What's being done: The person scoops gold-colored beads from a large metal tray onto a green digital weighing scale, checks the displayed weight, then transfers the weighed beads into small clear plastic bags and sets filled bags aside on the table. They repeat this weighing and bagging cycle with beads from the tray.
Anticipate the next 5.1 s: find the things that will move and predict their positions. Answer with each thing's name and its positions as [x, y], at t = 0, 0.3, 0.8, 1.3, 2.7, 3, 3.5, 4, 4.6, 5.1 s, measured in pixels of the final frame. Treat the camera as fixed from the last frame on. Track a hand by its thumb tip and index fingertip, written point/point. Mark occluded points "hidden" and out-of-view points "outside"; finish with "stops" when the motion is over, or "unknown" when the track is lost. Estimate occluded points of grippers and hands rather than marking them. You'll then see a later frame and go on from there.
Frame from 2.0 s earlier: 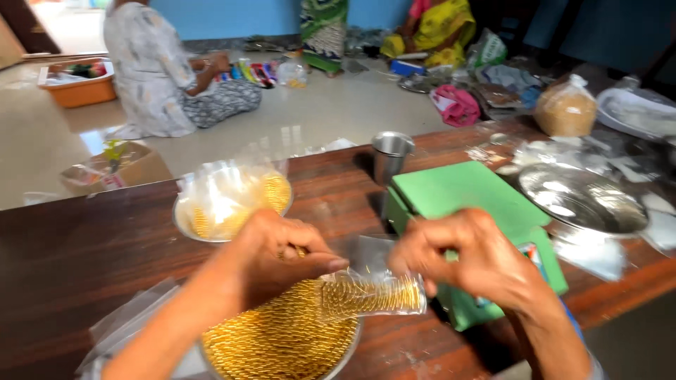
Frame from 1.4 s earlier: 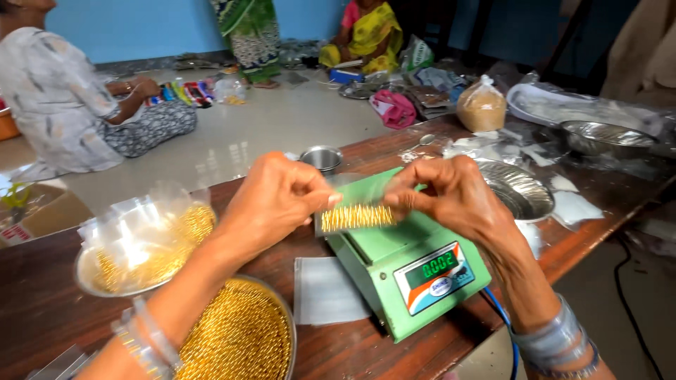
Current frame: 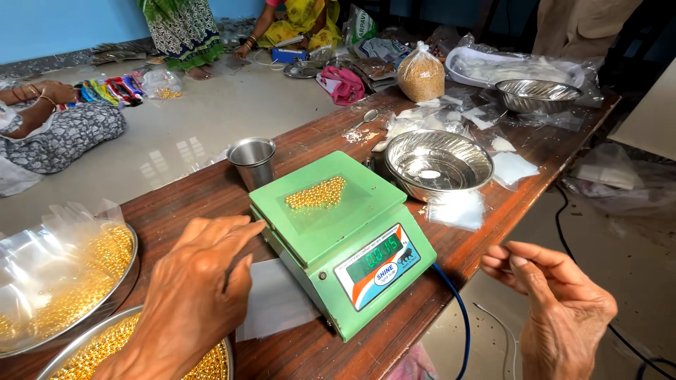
small clear plastic bag of gold beads: [320, 197] [320, 197] [320, 197] [320, 197] [248, 233] outside [123, 344] [110, 348] outside outside
left hand: [237, 266]/[256, 223] [243, 276]/[252, 230] [267, 277]/[267, 233] [318, 263]/[291, 206] [206, 225]/[203, 221] outside/[113, 373] outside [125, 374]/outside outside outside
right hand: [519, 252]/[513, 243] [508, 259]/[501, 249] [505, 263]/[500, 252] [505, 265]/[502, 254] [448, 285]/[435, 272] [209, 366]/[171, 352] outside outside/[152, 378] [107, 355]/[92, 353] [179, 350]/[184, 353]

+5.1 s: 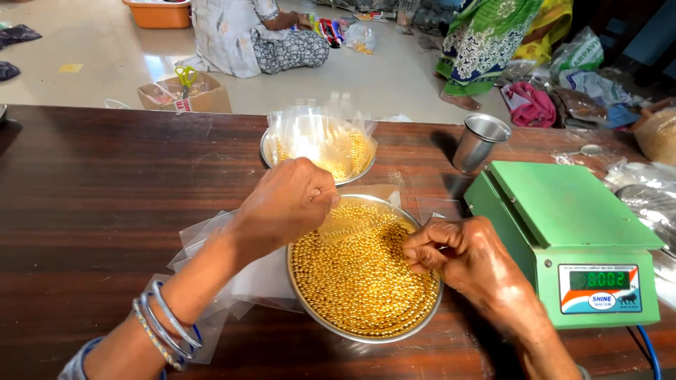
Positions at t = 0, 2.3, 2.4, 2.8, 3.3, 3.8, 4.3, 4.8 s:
small clear plastic bag of gold beads: [354, 218] [553, 195] [553, 195] [553, 195] [553, 195] [553, 195] [553, 195] [574, 203]
left hand: [329, 199]/[313, 207] [525, 187]/[515, 158] [473, 178]/[464, 150] [357, 141]/[343, 120] [368, 150]/[357, 129] [423, 170]/[417, 147] [609, 225]/[607, 168] [557, 190]/[556, 184]

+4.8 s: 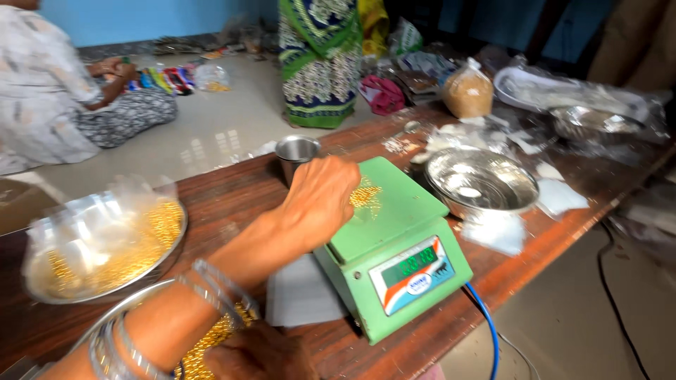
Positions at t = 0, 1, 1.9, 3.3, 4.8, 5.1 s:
small clear plastic bag of gold beads: [363, 197] [102, 208] [32, 241] hidden hidden hidden
left hand: [339, 194]/[338, 188] outside/[29, 224] [13, 213]/[16, 217] [45, 219]/[34, 243] outside [117, 341]/[113, 326]
right hand: [221, 367]/[218, 352] [111, 172]/[119, 170] [7, 257]/[20, 260] [169, 307]/[184, 304] [321, 334]/[285, 305] [297, 313]/[296, 302]

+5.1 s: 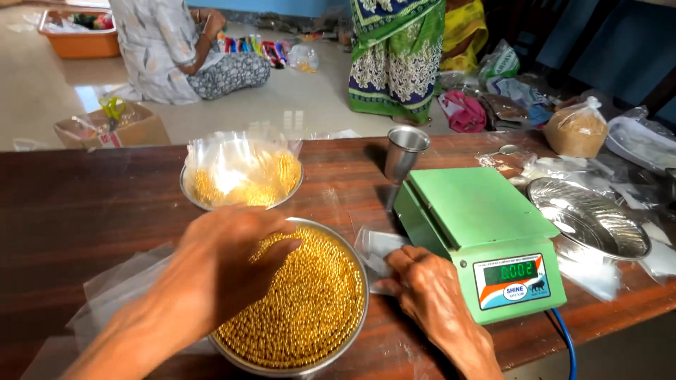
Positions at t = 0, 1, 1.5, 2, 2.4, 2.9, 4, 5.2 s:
small clear plastic bag of gold beads: [382, 251] [350, 228] [347, 243] [353, 242] [350, 247] [346, 252] [319, 254] [292, 267]
left hand: [286, 243]/[280, 232] [318, 246]/[309, 260] [345, 284]/[310, 224] [322, 303]/[327, 251] [320, 299]/[329, 231] [309, 274]/[318, 244] [306, 270]/[296, 265] [278, 292]/[271, 278]
right hand: [391, 276]/[393, 267] [380, 266]/[361, 262] [352, 253]/[362, 266] [342, 261]/[355, 274] [334, 269]/[347, 281] [337, 272]/[352, 284] [298, 297]/[303, 285] [305, 323]/[287, 303]

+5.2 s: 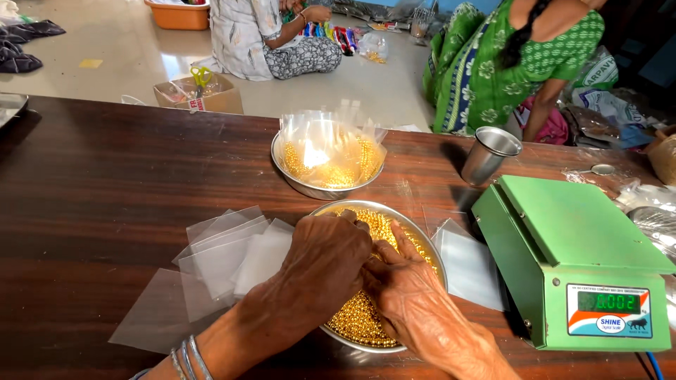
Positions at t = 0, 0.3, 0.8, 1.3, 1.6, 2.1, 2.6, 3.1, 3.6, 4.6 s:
small clear plastic bag of gold beads: [372, 251] [375, 251] [378, 248] [381, 239] [374, 236] [369, 227] [377, 230] [381, 230] [366, 224] [382, 224]
left hand: [358, 271]/[354, 257] [348, 269]/[352, 254] [366, 267]/[358, 252] [371, 257]/[358, 248] [381, 257]/[370, 240] [363, 248]/[347, 229] [378, 260]/[359, 232] [362, 250]/[353, 232] [369, 250]/[362, 226] [368, 226]/[345, 238]
right hand: [379, 308]/[364, 285] [402, 281]/[402, 257] [382, 287]/[372, 266] [405, 231]/[399, 229] [373, 227]/[373, 226] [390, 213]/[385, 231] [365, 310]/[368, 256] [408, 223]/[400, 234] [385, 230]/[380, 228] [416, 221]/[415, 219]

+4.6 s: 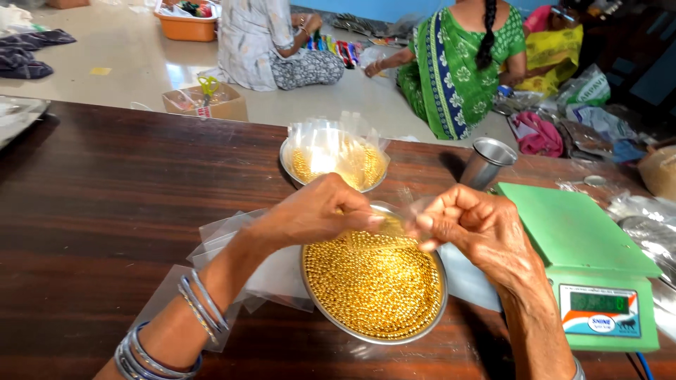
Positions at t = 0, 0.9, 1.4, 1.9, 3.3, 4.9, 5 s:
small clear plastic bag of gold beads: [392, 221] [403, 236] [436, 254] [512, 202] [548, 205] stops
left hand: [379, 223]/[357, 235] [402, 236]/[371, 240] [439, 246]/[407, 244] [495, 190]/[486, 191] [481, 227]/[510, 180] [554, 241]/[565, 182] [549, 235]/[557, 183]
right hand: [423, 219]/[422, 218] [422, 245]/[424, 243] [454, 264]/[464, 262] [565, 206]/[564, 208] [640, 333]/[620, 305] outside outside/[579, 361]

